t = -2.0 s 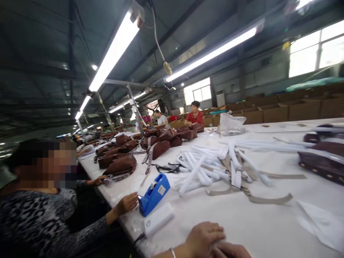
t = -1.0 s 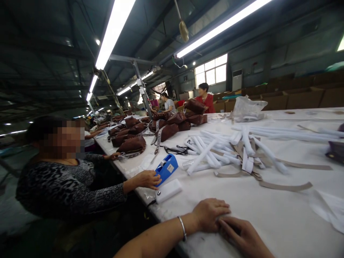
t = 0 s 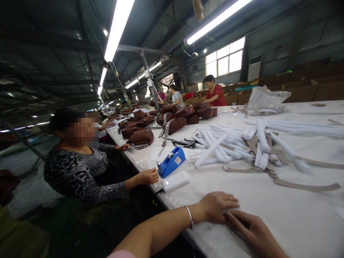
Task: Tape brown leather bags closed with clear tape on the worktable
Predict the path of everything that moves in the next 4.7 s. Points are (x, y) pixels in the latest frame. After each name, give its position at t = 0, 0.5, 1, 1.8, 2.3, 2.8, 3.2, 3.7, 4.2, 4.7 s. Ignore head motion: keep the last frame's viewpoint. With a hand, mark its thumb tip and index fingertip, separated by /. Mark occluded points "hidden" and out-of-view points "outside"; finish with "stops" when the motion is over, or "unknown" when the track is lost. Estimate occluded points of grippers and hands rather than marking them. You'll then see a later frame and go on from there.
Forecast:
left hand: (234, 218)/(241, 207) (226, 210)/(243, 207) (237, 216)/(243, 206) (237, 214)/(241, 205) (315, 256)/outside (309, 250)/outside (307, 252)/outside (305, 252)/outside stops
right hand: (229, 218)/(230, 227) (233, 217)/(229, 220) (234, 213)/(228, 204) unknown

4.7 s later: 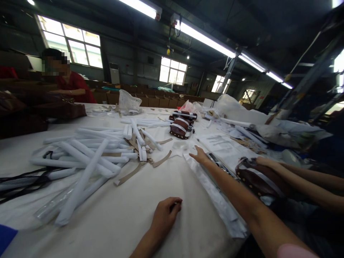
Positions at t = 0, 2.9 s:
right hand: (190, 154)/(193, 145) (194, 233)/(190, 217)

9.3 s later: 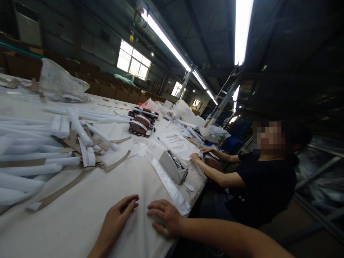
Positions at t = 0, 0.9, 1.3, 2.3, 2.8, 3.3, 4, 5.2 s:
curved beige strip: (118, 162) (118, 162) (118, 162) (118, 162) (118, 162) (118, 162) (118, 162) (127, 160)
left hand: (137, 200)/(138, 197) (138, 200)/(138, 197) (138, 200)/(138, 198) (137, 201)/(138, 198) (137, 200)/(138, 198) (138, 201)/(139, 200) (125, 196)/(129, 191) (98, 190)/(102, 185)
right hand: (154, 229)/(148, 215) (154, 228)/(148, 215) (154, 228)/(148, 215) (154, 229)/(148, 215) (155, 227)/(147, 216) (155, 225)/(147, 216) (154, 226)/(147, 216) (128, 157)/(127, 155)

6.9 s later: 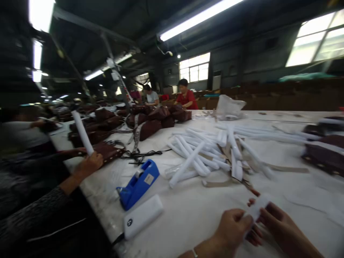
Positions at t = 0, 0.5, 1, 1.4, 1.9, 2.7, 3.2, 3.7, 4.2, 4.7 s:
curved beige strip: (256, 209) (257, 212) (259, 214) (261, 216) (263, 218) (267, 212) (262, 198) (261, 200) (262, 199) (261, 193)

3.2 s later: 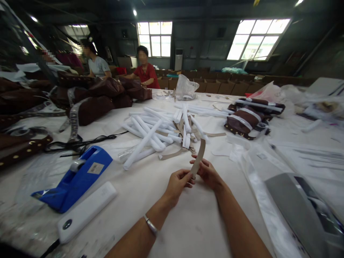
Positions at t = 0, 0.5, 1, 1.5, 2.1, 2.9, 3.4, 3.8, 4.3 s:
curved beige strip: (199, 158) (198, 159) (199, 158) (199, 154) (187, 167) (184, 169) (180, 166) (178, 164) (176, 163)
left hand: (194, 172)/(195, 174) (196, 174)/(194, 176) (195, 172)/(195, 177) (188, 167)/(193, 175) (186, 168)/(182, 160) (181, 163)/(178, 159) (173, 160)/(175, 158) (174, 159)/(167, 153) (163, 158)/(166, 154)
right hand: (199, 161)/(193, 157) (197, 164)/(192, 160) (197, 162)/(192, 158) (197, 162)/(190, 161) (189, 171)/(193, 179) (187, 175)/(185, 177) (186, 169)/(181, 166) (188, 168)/(181, 168) (191, 174)/(182, 169)

